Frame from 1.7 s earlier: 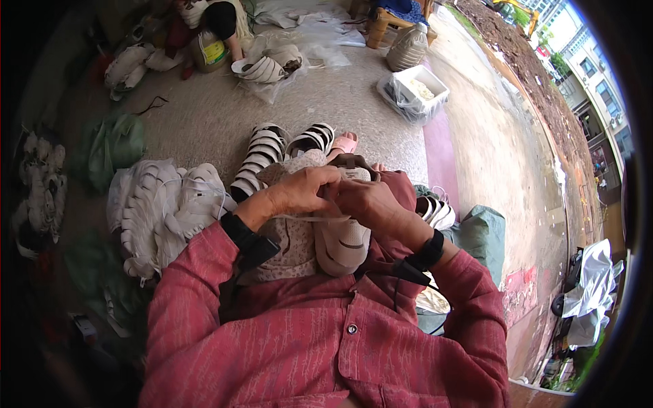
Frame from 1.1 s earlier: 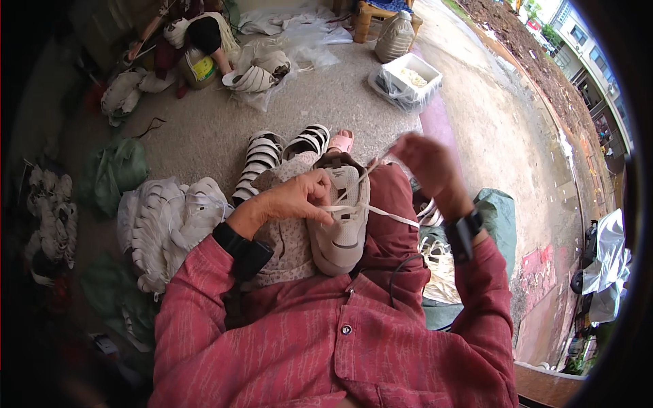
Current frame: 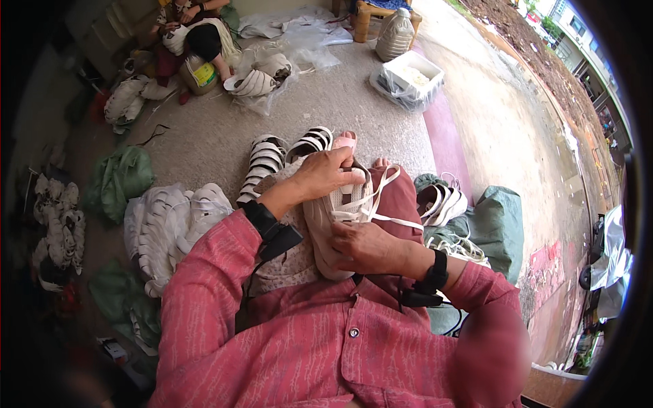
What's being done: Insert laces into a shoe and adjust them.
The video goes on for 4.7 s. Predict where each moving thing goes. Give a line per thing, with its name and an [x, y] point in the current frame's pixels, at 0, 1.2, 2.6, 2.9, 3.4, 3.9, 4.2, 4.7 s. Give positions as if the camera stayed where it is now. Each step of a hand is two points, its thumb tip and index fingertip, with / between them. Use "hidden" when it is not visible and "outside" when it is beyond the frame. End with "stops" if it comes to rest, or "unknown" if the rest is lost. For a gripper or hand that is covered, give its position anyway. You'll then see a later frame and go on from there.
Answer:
white sneaker with brown collar: [333, 218] [339, 236] [341, 220] [341, 220] [341, 220] [342, 221] [339, 221] [339, 228]
white flat shoelace: [359, 208] [382, 217] [341, 207] [339, 207] [345, 207] [347, 207] [343, 208] [327, 214]
left hand: [364, 181]/[343, 171] [368, 223]/[372, 209] [158, 208]/[166, 204] [241, 194]/[250, 197] [325, 212]/[317, 220] [328, 204]/[319, 209] [325, 201]/[330, 181] [324, 210]/[327, 192]
right hand: [340, 264]/[339, 248] [603, 322]/[589, 341] [375, 207]/[374, 209] [375, 206]/[374, 211] [371, 201]/[372, 207] [369, 205]/[373, 206] [369, 191]/[369, 188] [335, 202]/[333, 197]

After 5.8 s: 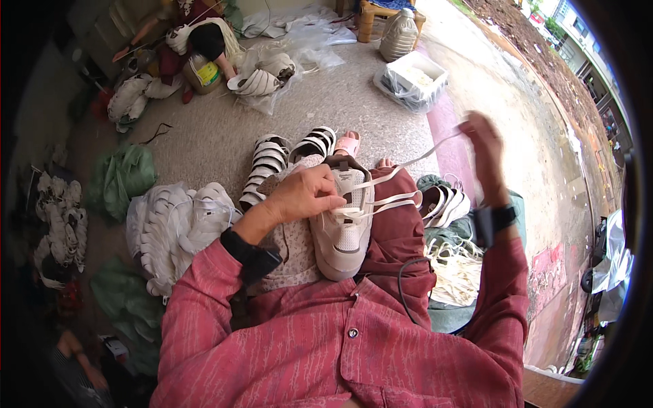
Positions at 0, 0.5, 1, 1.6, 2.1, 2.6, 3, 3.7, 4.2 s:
left hand: [344, 211]/[334, 207] [364, 203]/[367, 198] [256, 128]/[256, 131] [188, 128]/[185, 124] [356, 182]/[356, 163] [360, 178]/[360, 172] [357, 173]/[364, 166] [362, 177]/[372, 169] [357, 170]/[364, 160]
right hand: [477, 128]/[471, 117] [372, 212]/[371, 187] [374, 190]/[375, 188] [366, 180]/[365, 179] [372, 210]/[367, 204] [382, 211]/[377, 206] [374, 214]/[374, 207] [353, 255]/[353, 245] [362, 184]/[364, 170]

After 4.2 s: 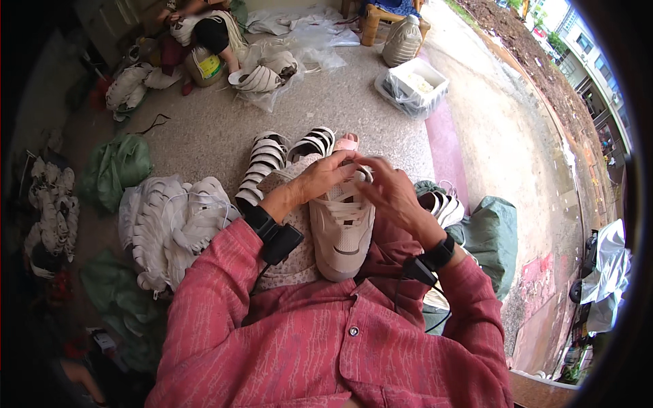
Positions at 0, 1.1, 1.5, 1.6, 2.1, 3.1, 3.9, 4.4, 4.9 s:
white flat shoelace: [347, 207] [355, 204] [363, 204] [363, 204] [354, 202] [358, 203] [363, 203] [345, 204] [324, 203]
left hand: [358, 172]/[363, 163] [351, 189]/[356, 183] [353, 208]/[348, 198] [353, 211]/[348, 201] [346, 197]/[338, 197] [347, 195]/[342, 200] [354, 194]/[349, 191] [126, 164]/[132, 139] [188, 171]/[193, 157]
right hand: [362, 186]/[365, 173] [366, 187]/[366, 167] [381, 185]/[375, 164] [383, 190]/[376, 173] [378, 194]/[374, 180] [369, 182]/[367, 170] [514, 193]/[509, 187] [471, 179]/[466, 175] [368, 198]/[369, 200]

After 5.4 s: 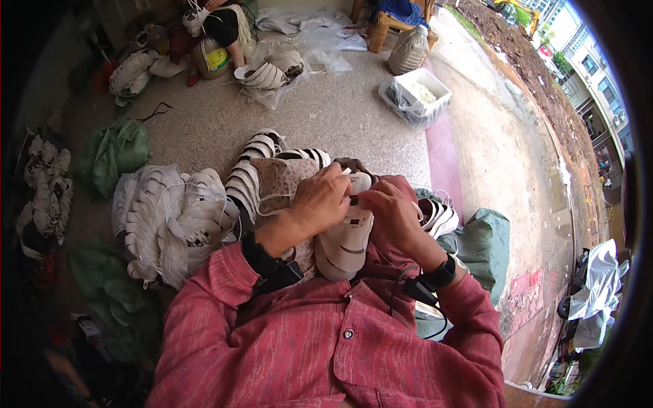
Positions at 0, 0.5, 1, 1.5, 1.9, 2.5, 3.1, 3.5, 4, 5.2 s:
white flat shoelace: [352, 211] [354, 211] [357, 211] [353, 213] [319, 196] [350, 206] [347, 198] [348, 205] stops
left hand: [348, 200]/[345, 191] [342, 200]/[338, 192] [342, 201]/[339, 196] [335, 201]/[333, 196] [157, 128]/[155, 127] [326, 183]/[329, 157] [344, 197]/[335, 193] [336, 200]/[330, 202] [338, 200]/[338, 194] [345, 201]/[342, 201]
right hand: [367, 204]/[364, 198] [360, 193]/[356, 161] [359, 200]/[352, 173] [359, 199]/[352, 186] [354, 181]/[345, 177] [358, 185]/[348, 181] [358, 184]/[347, 180] [359, 183]/[348, 181] [358, 183]/[349, 181] [362, 205]/[345, 180]

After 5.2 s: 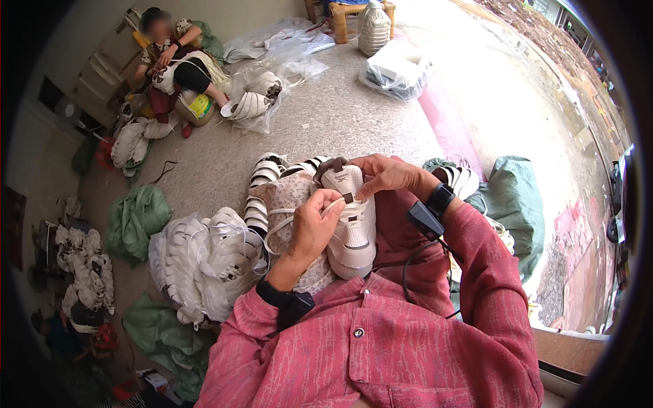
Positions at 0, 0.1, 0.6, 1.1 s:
left hand: [341, 201]/[339, 202] [342, 205]/[339, 204] [343, 203]/[334, 164] [337, 182]/[339, 173]
right hand: [358, 200]/[337, 180] [359, 200]/[336, 180] [364, 200]/[361, 196] [489, 122]/[483, 117]

